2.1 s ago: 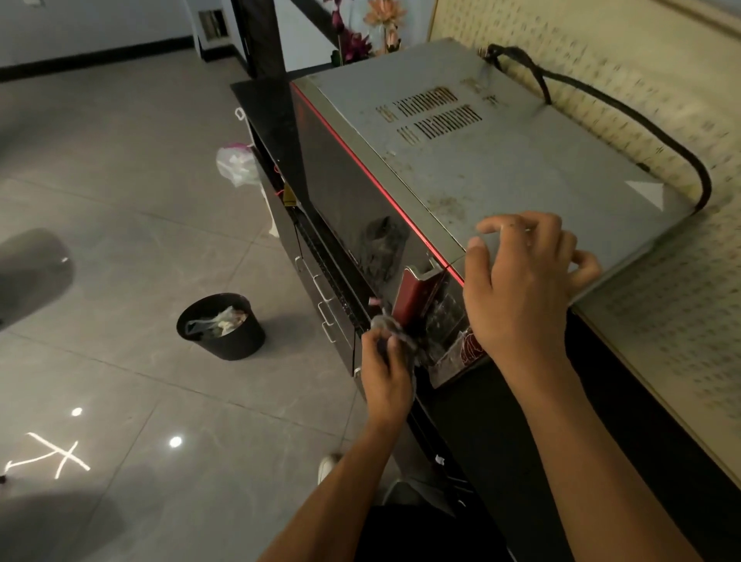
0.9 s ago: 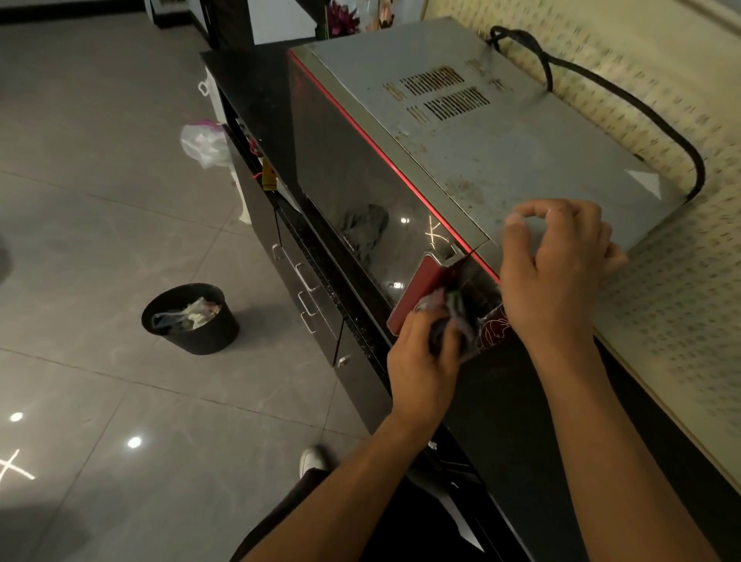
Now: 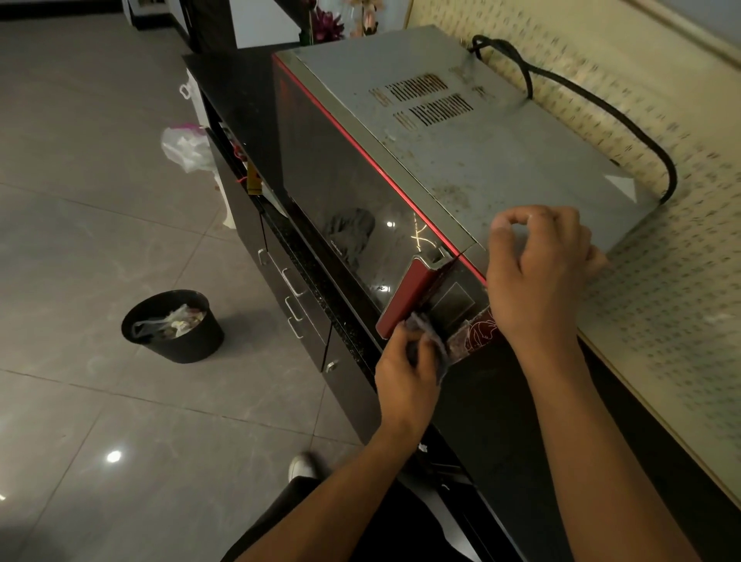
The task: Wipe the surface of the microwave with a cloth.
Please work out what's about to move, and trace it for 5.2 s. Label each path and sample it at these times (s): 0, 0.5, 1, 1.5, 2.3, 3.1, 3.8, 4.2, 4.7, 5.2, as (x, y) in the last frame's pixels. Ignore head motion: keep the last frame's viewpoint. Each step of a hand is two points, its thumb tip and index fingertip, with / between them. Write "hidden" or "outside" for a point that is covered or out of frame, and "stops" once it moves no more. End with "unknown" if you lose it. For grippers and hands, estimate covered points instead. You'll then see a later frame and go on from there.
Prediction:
gray-purple cloth: (426, 338) (424, 348) (454, 349) (480, 358) (550, 350) (462, 383) (476, 377) (479, 370) (498, 361) (537, 351)
left hand: (427, 338)/(434, 335) (429, 347)/(432, 341) (456, 357)/(463, 355) (479, 370)/(475, 361) (517, 319)/(534, 300) (531, 317)/(533, 298) (532, 313)/(535, 298) (527, 312)/(533, 297) (531, 314)/(533, 296) (533, 314)/(527, 294)
right hand: (504, 223)/(500, 224) (512, 222)/(504, 224) (565, 256)/(558, 242) (501, 389)/(489, 358) (545, 349)/(542, 329) (458, 374)/(460, 368) (474, 365)/(478, 363) (480, 355)/(479, 353) (504, 350)/(491, 343) (538, 337)/(542, 338)

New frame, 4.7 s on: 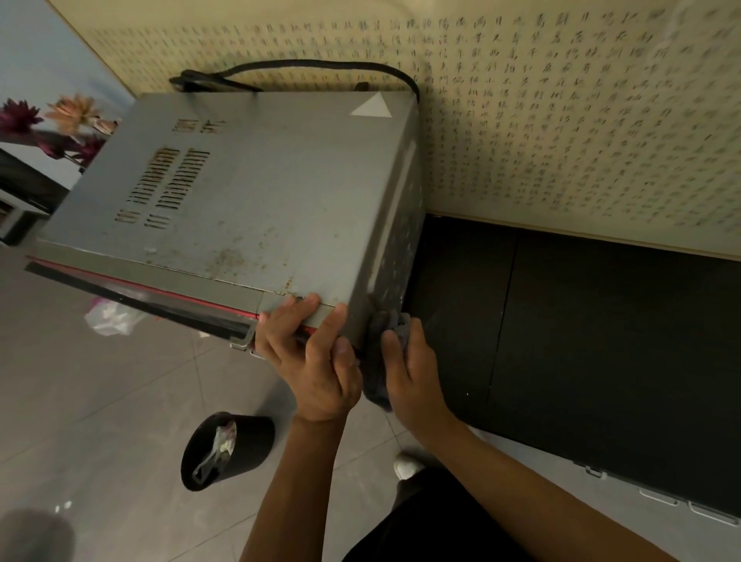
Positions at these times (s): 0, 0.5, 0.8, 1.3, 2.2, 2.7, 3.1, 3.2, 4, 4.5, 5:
gray-purple cloth: (386, 344) (405, 314) (397, 322) (400, 327) (406, 306) (407, 270) (404, 263) (410, 279) (416, 273) (421, 243) (418, 205)
right hand: (379, 335)/(374, 332) (398, 301)/(401, 300) (394, 314)/(398, 316) (400, 318)/(400, 324) (409, 288)/(407, 291) (394, 267)/(398, 263) (390, 266)/(396, 260) (403, 274)/(404, 273) (412, 266)/(409, 270) (412, 237)/(411, 239) (409, 206)/(413, 211)

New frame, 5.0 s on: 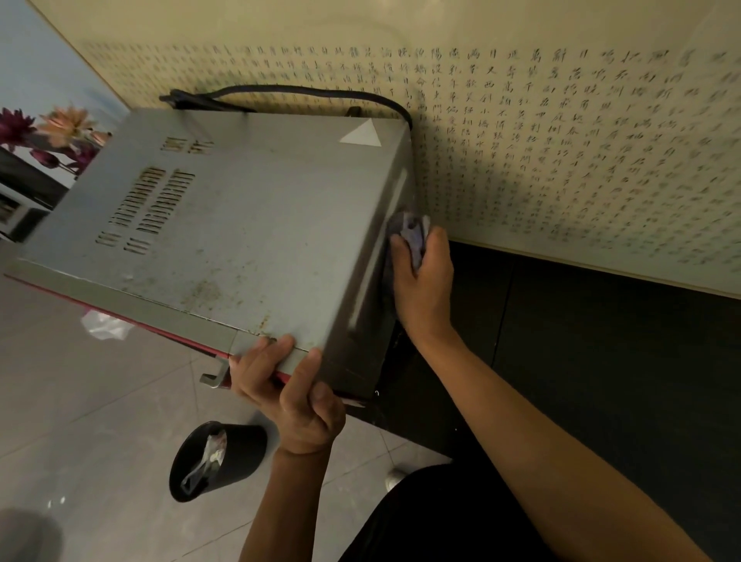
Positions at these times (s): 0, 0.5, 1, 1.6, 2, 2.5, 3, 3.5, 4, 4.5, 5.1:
gray-purple cloth: (406, 238) (409, 266) (413, 271) (412, 266) (419, 215) (427, 197) (422, 275) (419, 151) (420, 280) (411, 185) (411, 172)
right hand: (397, 239)/(401, 243) (417, 231)/(415, 231) (417, 247)/(417, 251) (421, 239)/(424, 232) (411, 214)/(412, 222) (421, 195)/(420, 184) (422, 241)/(426, 233) (412, 150)/(415, 147) (423, 249)/(425, 246) (400, 188)/(403, 190) (420, 156)/(412, 172)

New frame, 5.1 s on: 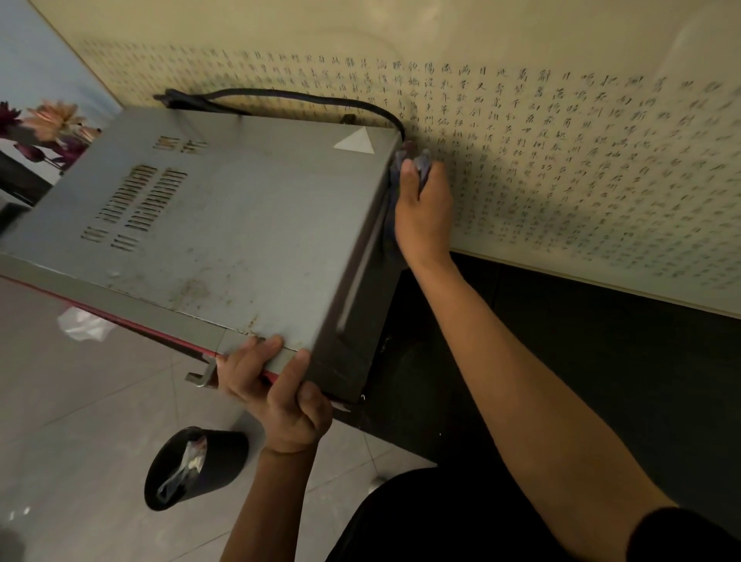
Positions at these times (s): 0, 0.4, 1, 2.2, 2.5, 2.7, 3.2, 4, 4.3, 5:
gray-purple cloth: (403, 180) (347, 342) (351, 380) (417, 275) (393, 346) (379, 401) (416, 290) (358, 418) (388, 415) (354, 404)
left hand: (304, 369)/(299, 344) (301, 365)/(299, 339) (299, 363)/(300, 339) (301, 367)/(296, 343) (298, 365)/(296, 345) (302, 369)/(298, 347) (300, 360)/(300, 338) (306, 369)/(303, 338) (306, 371)/(305, 339) (290, 379)/(293, 346)
right hand: (411, 164)/(404, 180) (339, 346)/(337, 334) (348, 379)/(343, 365) (426, 241)/(421, 244) (401, 304)/(391, 313) (383, 360)/(376, 370) (418, 296)/(425, 292) (353, 427)/(360, 423) (386, 400)/(378, 424) (354, 374)/(350, 381)

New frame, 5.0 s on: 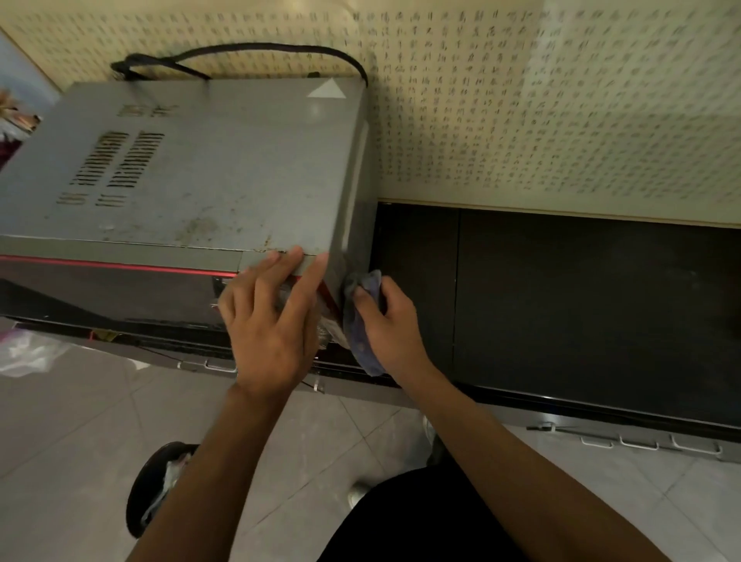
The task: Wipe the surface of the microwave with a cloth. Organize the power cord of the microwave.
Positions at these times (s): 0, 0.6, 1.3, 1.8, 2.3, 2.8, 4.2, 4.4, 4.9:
gray-purple cloth: (362, 322) (324, 361) (407, 335) (409, 295) stops
black power cord: (249, 46) (249, 46) (249, 46) (249, 46) (249, 46) (176, 62) (497, 184) (506, 182) (524, 174)
left hand: (311, 285)/(311, 252) (280, 289)/(298, 256) (304, 289)/(301, 260) (296, 225)/(300, 228) (258, 195)/(262, 192) (226, 190)/(232, 182) (473, 152)/(480, 154) (448, 157)/(468, 150) (490, 142)/(513, 127)
right hand: (359, 292)/(356, 299) (321, 369)/(324, 363) (408, 314)/(412, 310) (398, 261)/(397, 247) (267, 40)/(260, 44) (174, 51)/(190, 55) (548, 187)/(540, 188) (565, 184)/(561, 187) (554, 191)/(541, 188)

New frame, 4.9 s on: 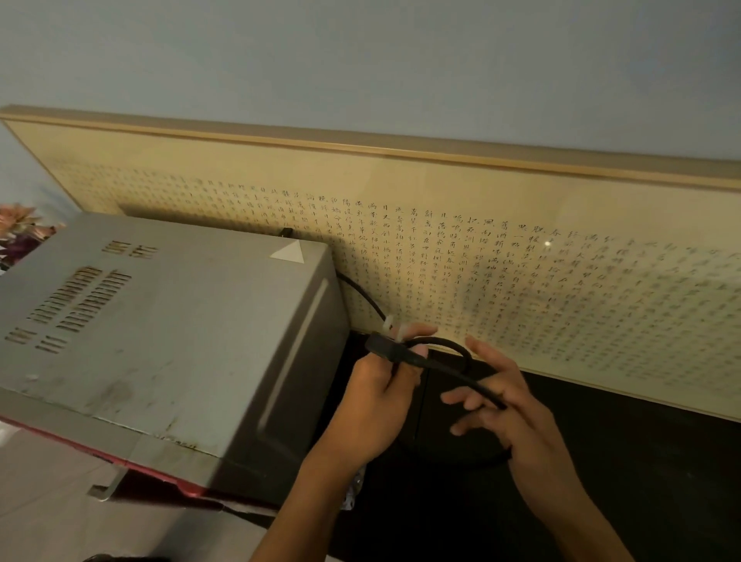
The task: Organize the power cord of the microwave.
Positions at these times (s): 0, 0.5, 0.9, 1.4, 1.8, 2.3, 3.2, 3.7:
black power cord: (463, 371) (464, 368) (491, 340) (479, 371) (465, 363) (516, 363) (516, 358) (496, 367)
left hand: (418, 346)/(440, 337) (445, 351)/(452, 360) (383, 338)/(399, 347) (391, 333)/(388, 341) (403, 339)/(416, 356) (409, 332)/(410, 338) (397, 359)/(383, 347) (402, 376)/(387, 354)
right hand: (481, 412)/(462, 412) (469, 363)/(455, 374) (546, 330)/(529, 355) (518, 393)/(520, 434) (490, 447)/(506, 467) (532, 436)/(553, 445) (528, 418)/(517, 411) (515, 427)/(499, 411)

